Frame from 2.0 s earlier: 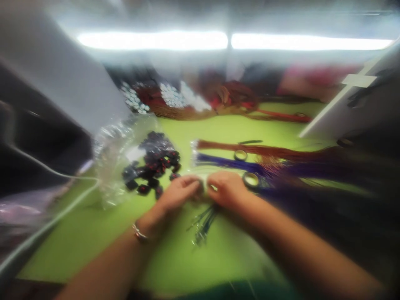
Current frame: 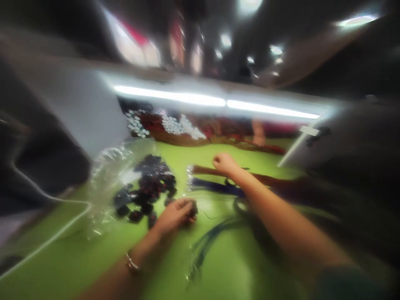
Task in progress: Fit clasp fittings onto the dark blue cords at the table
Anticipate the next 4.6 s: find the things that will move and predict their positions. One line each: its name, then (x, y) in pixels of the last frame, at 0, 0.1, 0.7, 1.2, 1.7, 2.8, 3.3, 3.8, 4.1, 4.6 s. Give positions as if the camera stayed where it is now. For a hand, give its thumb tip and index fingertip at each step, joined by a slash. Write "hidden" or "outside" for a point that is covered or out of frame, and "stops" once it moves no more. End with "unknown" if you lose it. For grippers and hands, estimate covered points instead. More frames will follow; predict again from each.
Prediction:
small black clasp fitting: (194, 208) (194, 207) (195, 210) (198, 210) (202, 210) (204, 208) hidden hidden hidden hidden
thin reddish-brown cord: (216, 161) (207, 163) (207, 197) (204, 199) (206, 203) (209, 203) hidden hidden hidden hidden
left hand: (196, 203)/(196, 202) (196, 203)/(196, 202) (197, 205)/(198, 202) (199, 206)/(201, 203) (201, 211)/(202, 206) (202, 209)/(203, 201) (192, 200)/(193, 198) (172, 186)/(174, 183) (164, 189)/(165, 189) (172, 200)/(177, 191)
right hand: (215, 162)/(213, 164) (206, 167)/(204, 169) (210, 200)/(206, 204) (206, 202)/(204, 206) (208, 205)/(208, 210) (212, 202)/(210, 206) unknown

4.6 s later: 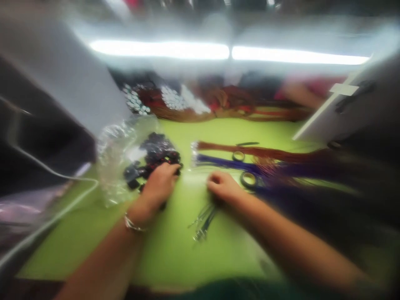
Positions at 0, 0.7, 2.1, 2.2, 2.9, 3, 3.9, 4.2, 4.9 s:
small black clasp fitting: (177, 169) (197, 178) (203, 190) (203, 195) (196, 179) (197, 179) (201, 183) stops
thin dark blue cord: hidden hidden hidden hidden (210, 166) (211, 172) (207, 183) stops
left hand: (178, 175)/(182, 167) (199, 179)/(200, 169) (204, 193)/(205, 187) (202, 200)/(204, 194) (200, 183)/(200, 175) (202, 183)/(200, 175) stops
right hand: (209, 184)/(209, 187) (212, 183)/(212, 187) (208, 192)/(210, 197) (209, 190)/(209, 194) (212, 170)/(210, 173) (213, 176)/(211, 181) (210, 185)/(215, 189) (211, 184)/(215, 188) (211, 182)/(212, 187)

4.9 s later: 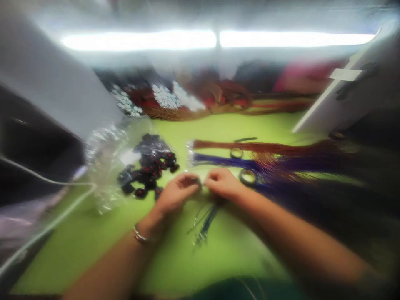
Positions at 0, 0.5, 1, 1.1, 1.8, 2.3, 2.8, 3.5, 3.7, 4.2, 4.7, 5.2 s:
thin dark blue cord: (204, 183) (205, 182) (205, 185) (206, 185) (210, 187) (213, 188) hidden hidden hidden hidden hidden hidden
thin reddish-brown cord: hidden hidden hidden hidden (204, 145) (217, 131) (198, 156) (208, 178) (209, 178) (207, 178) (207, 183) (206, 186)
left hand: (200, 186)/(198, 177) (199, 186)/(197, 177) (202, 190)/(202, 181) (203, 190)/(203, 182) (197, 183)/(197, 175) (196, 183)/(195, 176) (197, 183)/(196, 175) (199, 183)/(198, 174) (199, 184)/(198, 174) (199, 185)/(200, 177) (203, 188)/(203, 180) (204, 191)/(206, 184)
right hand: (208, 181)/(209, 187) (209, 183)/(209, 187) (209, 186)/(209, 189) (209, 186)/(209, 190) (207, 148)/(205, 147) (216, 131)/(215, 134) (198, 158)/(196, 163) (209, 177)/(210, 181) (211, 176)/(212, 182) (212, 178)/(213, 184) (209, 183)/(209, 188) (210, 186)/(210, 191)

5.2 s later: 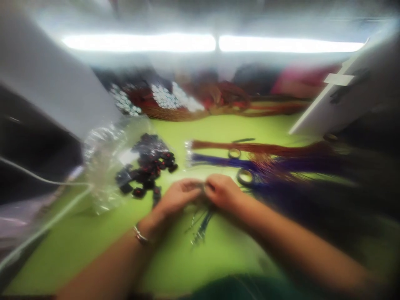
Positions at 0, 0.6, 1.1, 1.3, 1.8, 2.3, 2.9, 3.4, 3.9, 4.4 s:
small black clasp fitting: (202, 187) (310, 146) hidden hidden hidden hidden hidden hidden hidden hidden
small black clasp fitting: hidden hidden hidden (171, 168) (176, 167) (196, 182) (191, 180) (197, 182) stops
left hand: (203, 191)/(205, 184) (198, 184)/(199, 186) (162, 163)/(166, 162) (169, 167)/(175, 163) (178, 171)/(181, 166) (195, 184)/(197, 179) (191, 177)/(194, 174) (197, 180)/(203, 174) (198, 182)/(200, 177) (201, 184)/(198, 176)
right hand: (209, 186)/(209, 191) (318, 134)/(301, 145) (274, 174)/(268, 171) (213, 198)/(210, 202) (205, 184)/(205, 188) (204, 182)/(204, 187) (203, 188)/(203, 194) (208, 184)/(210, 190) (208, 186)/(210, 191) (204, 184)/(207, 191)

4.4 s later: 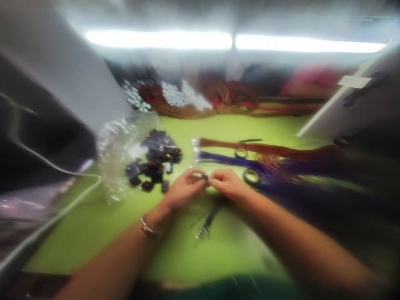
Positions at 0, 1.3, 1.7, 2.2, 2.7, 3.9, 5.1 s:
thin dark blue cord: hidden (200, 161) (211, 177) (211, 182) (210, 182) (210, 184) (219, 190)
left hand: (208, 181)/(204, 174) (208, 192)/(211, 186) (206, 183)/(204, 175) (206, 183)/(204, 176) (204, 180)/(204, 176) (207, 183)/(207, 179) (204, 177)/(202, 172)
right hand: (210, 182)/(213, 188) (203, 163)/(203, 166) (214, 179)/(213, 184) (213, 181)/(214, 184) (213, 180)/(213, 184) (213, 181)/(214, 187) (220, 149)/(218, 149)

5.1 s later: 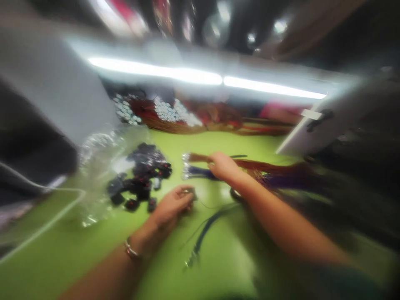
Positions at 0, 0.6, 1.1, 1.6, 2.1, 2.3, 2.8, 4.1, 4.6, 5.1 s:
small black clasp fitting: (192, 194) (190, 193) (190, 195) (191, 194) (192, 196) (191, 197) (192, 196) (203, 186) hidden hidden
thin reddish-brown cord: (209, 159) (220, 151) (196, 167) (203, 187) (203, 192) (204, 192) (204, 193) (211, 181) hidden hidden
left hand: (194, 194)/(193, 188) (193, 194)/(191, 189) (194, 195)/(193, 189) (194, 195)/(192, 188) (193, 196)/(193, 189) (194, 196)/(193, 190) (195, 197)/(194, 190) (197, 195)/(196, 185) (159, 172)/(160, 170) (162, 186)/(163, 178)
right hand: (210, 165)/(208, 165) (220, 155)/(219, 155) (197, 168)/(194, 170) (205, 190)/(203, 193) (204, 191)/(204, 195) (205, 191)/(205, 195) (206, 191)/(205, 194) (214, 183)/(210, 185) unknown

